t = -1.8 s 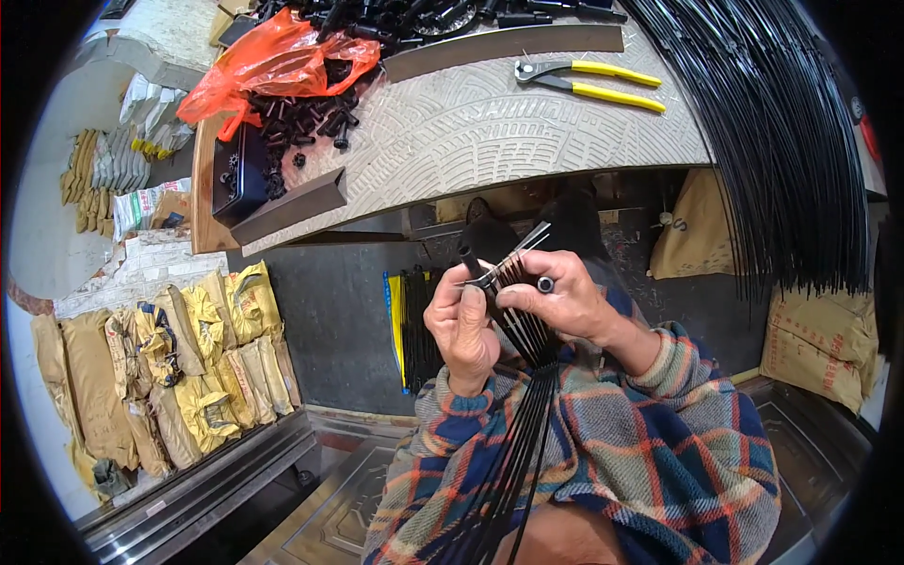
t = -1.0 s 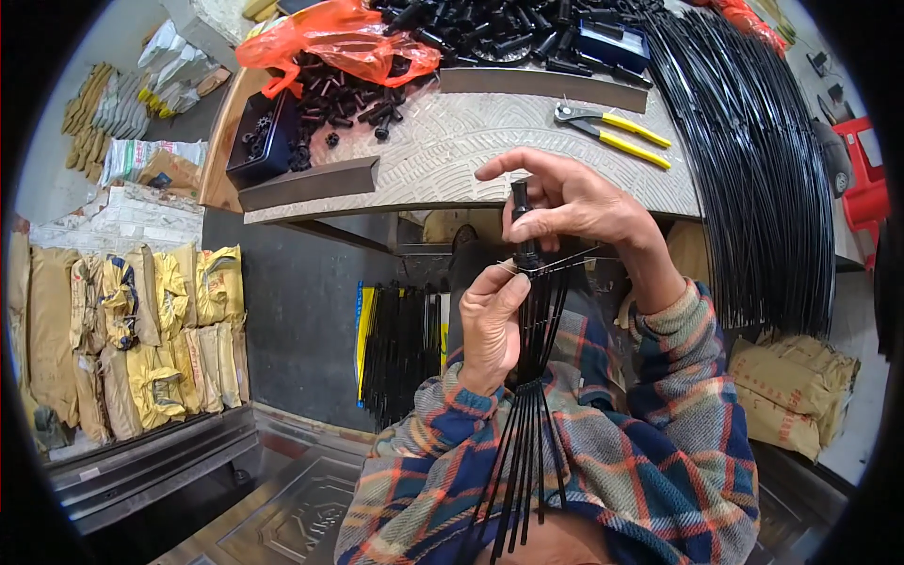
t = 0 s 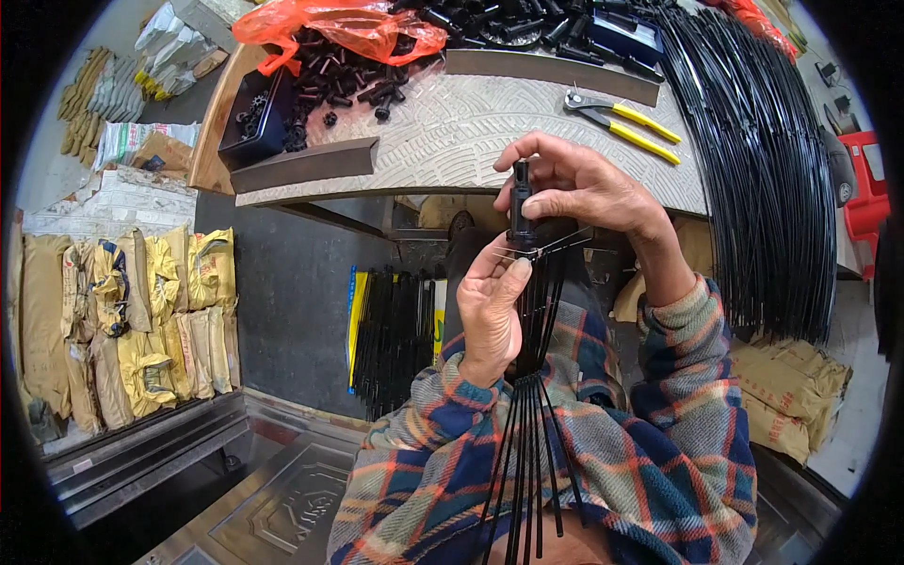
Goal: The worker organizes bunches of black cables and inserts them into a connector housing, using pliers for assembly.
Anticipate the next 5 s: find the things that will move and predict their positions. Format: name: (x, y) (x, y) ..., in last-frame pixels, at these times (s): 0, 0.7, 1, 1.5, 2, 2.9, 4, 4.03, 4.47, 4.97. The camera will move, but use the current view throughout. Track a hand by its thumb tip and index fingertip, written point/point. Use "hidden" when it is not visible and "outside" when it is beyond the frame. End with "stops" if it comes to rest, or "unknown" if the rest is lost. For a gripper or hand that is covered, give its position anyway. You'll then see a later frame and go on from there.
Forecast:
bunch of thin black rods: (528, 376) (532, 374) (531, 374) (539, 375) (545, 371) (544, 365) (401, 274) (400, 276) (405, 303) (396, 316)
black tubular connector housing: (521, 212) (516, 214) (498, 219) (467, 231) (457, 232) (446, 245) (431, 251) (427, 254) (418, 271) (399, 290)
left hand: (525, 267)/(516, 232) (516, 265)/(502, 235) (504, 267)/(498, 237) (469, 273)/(479, 242) (465, 276)/(480, 244) (458, 289)/(472, 255) (447, 280)/(433, 254) (443, 281)/(428, 256) (431, 302)/(421, 273) (421, 316)/(419, 279)
right hand: (527, 210)/(501, 166) (515, 219)/(492, 176) (510, 240)/(526, 141) (501, 274)/(504, 257) (496, 282)/(493, 271) (489, 288)/(478, 275) (467, 291)/(472, 275) (462, 295)/(465, 277) (458, 301)/(460, 292) (450, 321)/(459, 311)

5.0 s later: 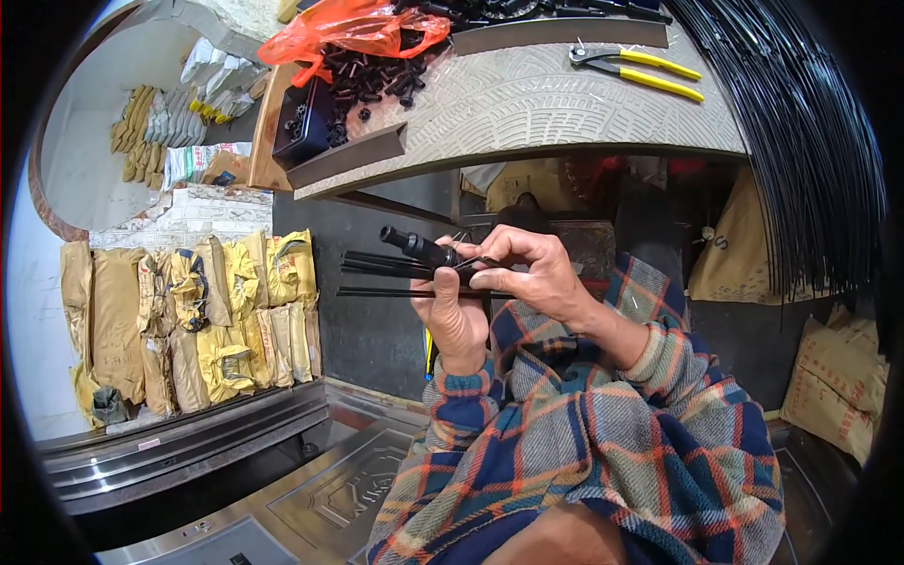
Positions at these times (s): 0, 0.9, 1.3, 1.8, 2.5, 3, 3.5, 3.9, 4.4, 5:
bunch of thin black rods: (421, 274) (418, 282) (420, 283) (421, 286) (422, 307) (436, 282) (485, 245) (486, 270) (516, 291) (523, 291)
black tubular connector housing: (421, 249) (429, 261) (431, 262) (429, 266) (439, 286) (461, 272) (506, 239) (506, 267) (529, 288) (536, 290)
yellow-handled pliers: (624, 65) (624, 65) (624, 65) (624, 65) (624, 65) (624, 65) (629, 65) (608, 197) (626, 250) (628, 270)
left hand: (439, 270)/(443, 240) (433, 283)/(453, 254) (440, 286)/(453, 254) (437, 287)/(456, 255) (451, 306)/(476, 277) (518, 273)/(491, 256) (538, 244)/(526, 239) (541, 267)/(524, 259) (552, 292)/(537, 275) (559, 292)/(540, 279)
right hand: (475, 278)/(485, 269) (486, 289)/(487, 273) (486, 291)/(487, 276) (484, 282)/(485, 269) (486, 301)/(495, 266) (494, 282)/(496, 254) (631, 81)/(652, 69) (617, 204)/(613, 191) (636, 212)/(603, 210) (630, 250)/(614, 234)

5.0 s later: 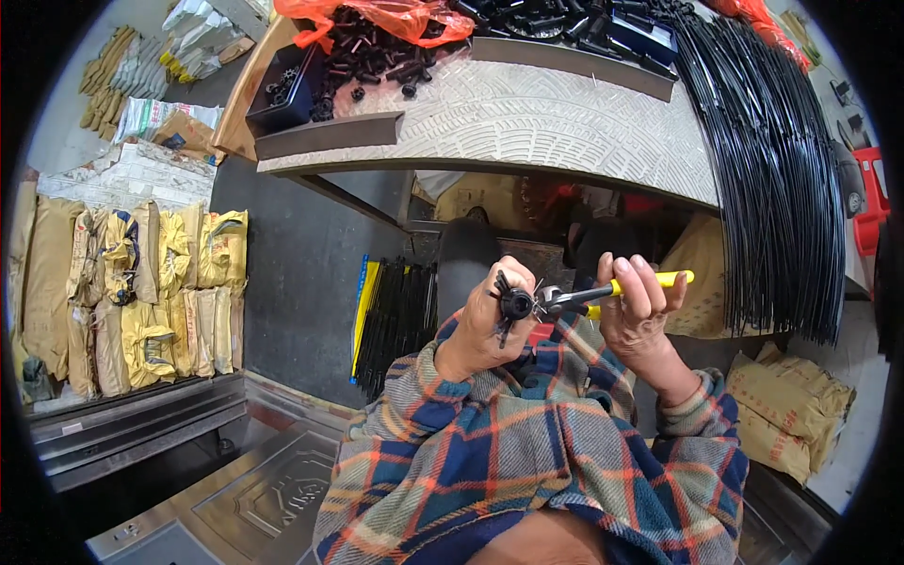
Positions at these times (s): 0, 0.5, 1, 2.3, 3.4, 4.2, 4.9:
bunch of thin black rods: (504, 304) (509, 367) (512, 366) (519, 347) (504, 338) (451, 325) (425, 331)
black tubular connector housing: (518, 304) (535, 367) (532, 368) (534, 331) (522, 320) (466, 305) (444, 312)
yellow-handled pliers: (607, 294) (616, 350) (614, 365) (610, 315) (597, 302) (579, 272) (563, 289)
left hand: (539, 308)/(525, 294) (548, 385)/(569, 320) (549, 394)/(577, 329) (565, 359)/(572, 301) (558, 359)/(555, 296) (522, 318)/(490, 242) (496, 302)/(460, 237)
right hand: (607, 275)/(596, 260) (635, 383)/(624, 367) (633, 383)/(606, 368) (641, 329)/(628, 305) (621, 320)/(603, 285) (558, 308)/(559, 303) (563, 294)/(548, 262)

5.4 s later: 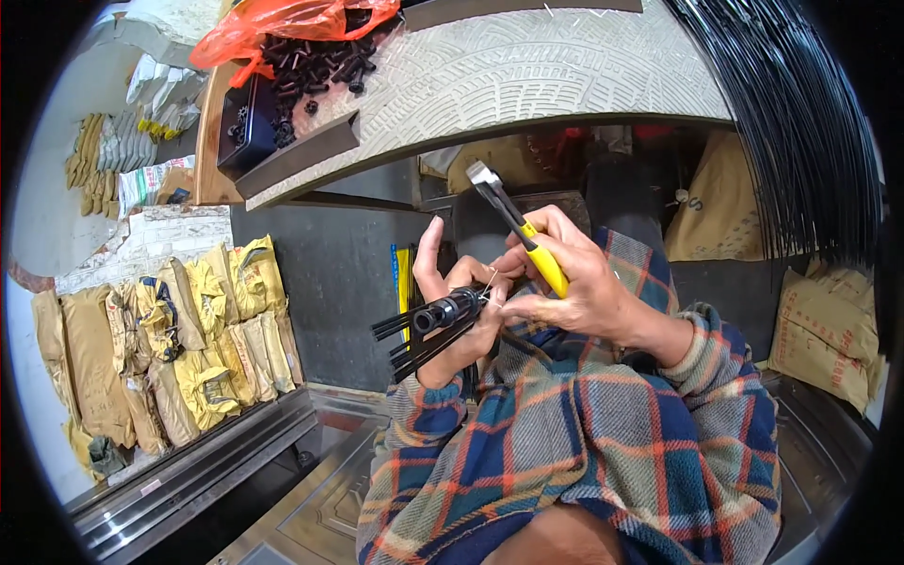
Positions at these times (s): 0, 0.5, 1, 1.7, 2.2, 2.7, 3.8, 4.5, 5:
bunch of thin black rods: (431, 336) (439, 331) (420, 327) (424, 329) (431, 343) (445, 329) (448, 249) (425, 289) (407, 264)
black tubular connector housing: (446, 311) (461, 305) (437, 305) (442, 304) (465, 314) (477, 302) (482, 215) (436, 253) (416, 237)
yellow-handled pliers: (523, 230) (513, 212) (556, 230) (561, 266) (572, 293) (576, 275) (548, 304) (547, 267) (516, 256)
left hand: (508, 284)/(438, 222) (505, 277)/(497, 264) (498, 284)/(433, 217) (515, 293)/(460, 225) (524, 348)/(521, 269) (531, 329)/(520, 260) (447, 251)/(510, 235) (420, 285)/(475, 247) (409, 264)/(450, 203)
right hand: (508, 313)/(504, 259) (505, 278)/(515, 262) (562, 233)/(525, 210) (572, 281)/(554, 258) (606, 325)/(584, 268) (618, 285)/(607, 256) (578, 320)/(553, 331) (577, 290)/(535, 243) (527, 277)/(533, 247)

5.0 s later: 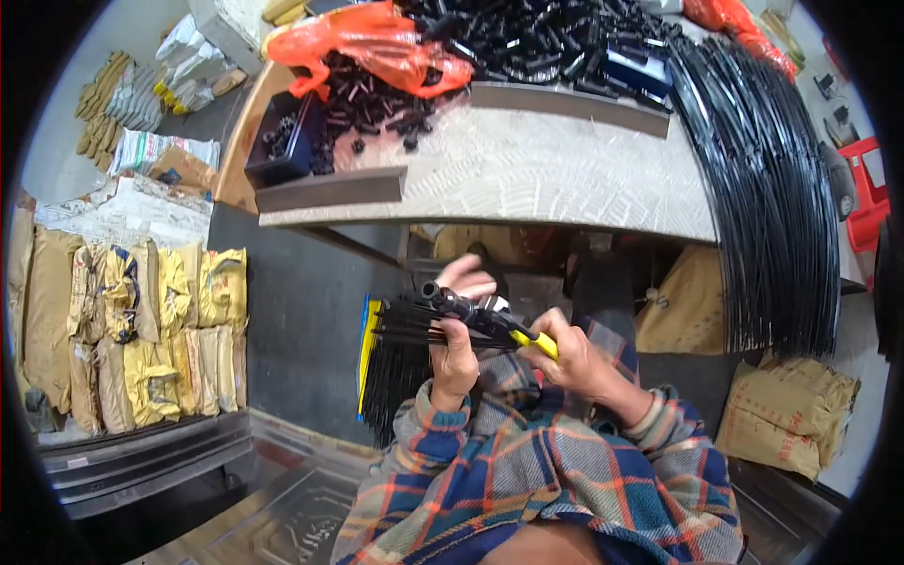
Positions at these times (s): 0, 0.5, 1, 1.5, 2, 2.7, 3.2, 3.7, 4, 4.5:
bunch of thin black rods: (438, 325) (448, 330) (448, 329) (463, 335) (511, 380) (460, 363) (436, 346) (505, 380) stops
black tubular connector housing: (451, 302) (472, 312) (472, 312) (499, 311) (545, 352) (488, 337) (464, 318) (539, 350) stops
yellow-handled pliers: (520, 333) (547, 48) (540, 47) (584, 250) (637, 295) (583, 43) (603, 151) (625, 308) (621, 318) (608, 318)
left hand: (448, 327)/(481, 278) (466, 328)/(495, 286) (465, 328)/(497, 289) (484, 336)/(521, 279) (538, 380)/(567, 316) (480, 362)/(521, 319) (454, 342)/(501, 303) (538, 374)/(556, 332) (549, 379)/(564, 338) (540, 385)/(556, 340)
right hand: (526, 352)/(537, 328) (559, 77)/(568, 72) (548, 74)/(561, 70) (529, 282)/(534, 273) (568, 322)/(575, 304) (559, 72)/(573, 74) (575, 192)/(576, 200) (564, 346)/(567, 345) (567, 362)/(570, 349) (559, 362)/(567, 350)

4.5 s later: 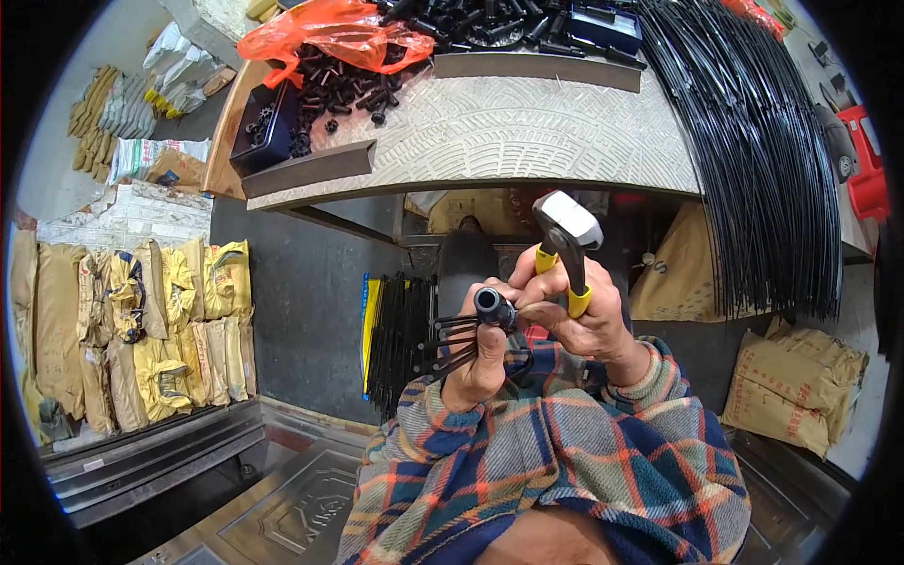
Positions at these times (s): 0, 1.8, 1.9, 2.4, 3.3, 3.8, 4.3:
bunch of thin black rods: (459, 339) (449, 323) (444, 327) (434, 333) (380, 315) (600, 247) (501, 258)
black tubular connector housing: (494, 308) (473, 290) (469, 295) (470, 306) (375, 313) hidden hidden
yellow-handled pliers: (564, 264) (570, 275) (565, 283) (575, 316) (557, 111) stops
left hand: (493, 336)/(517, 293) (476, 315)/(505, 279) (468, 321)/(494, 274) (459, 326)/(507, 293) (373, 336)/(400, 287) (521, 292)/(473, 239) (498, 276)/(482, 245)
right hand: (520, 316)/(525, 301) (603, 270)/(591, 235) (596, 282)/(593, 260) (604, 344)/(585, 327) (521, 241)/(514, 217) (522, 255)/(524, 263) (498, 277)/(495, 249)

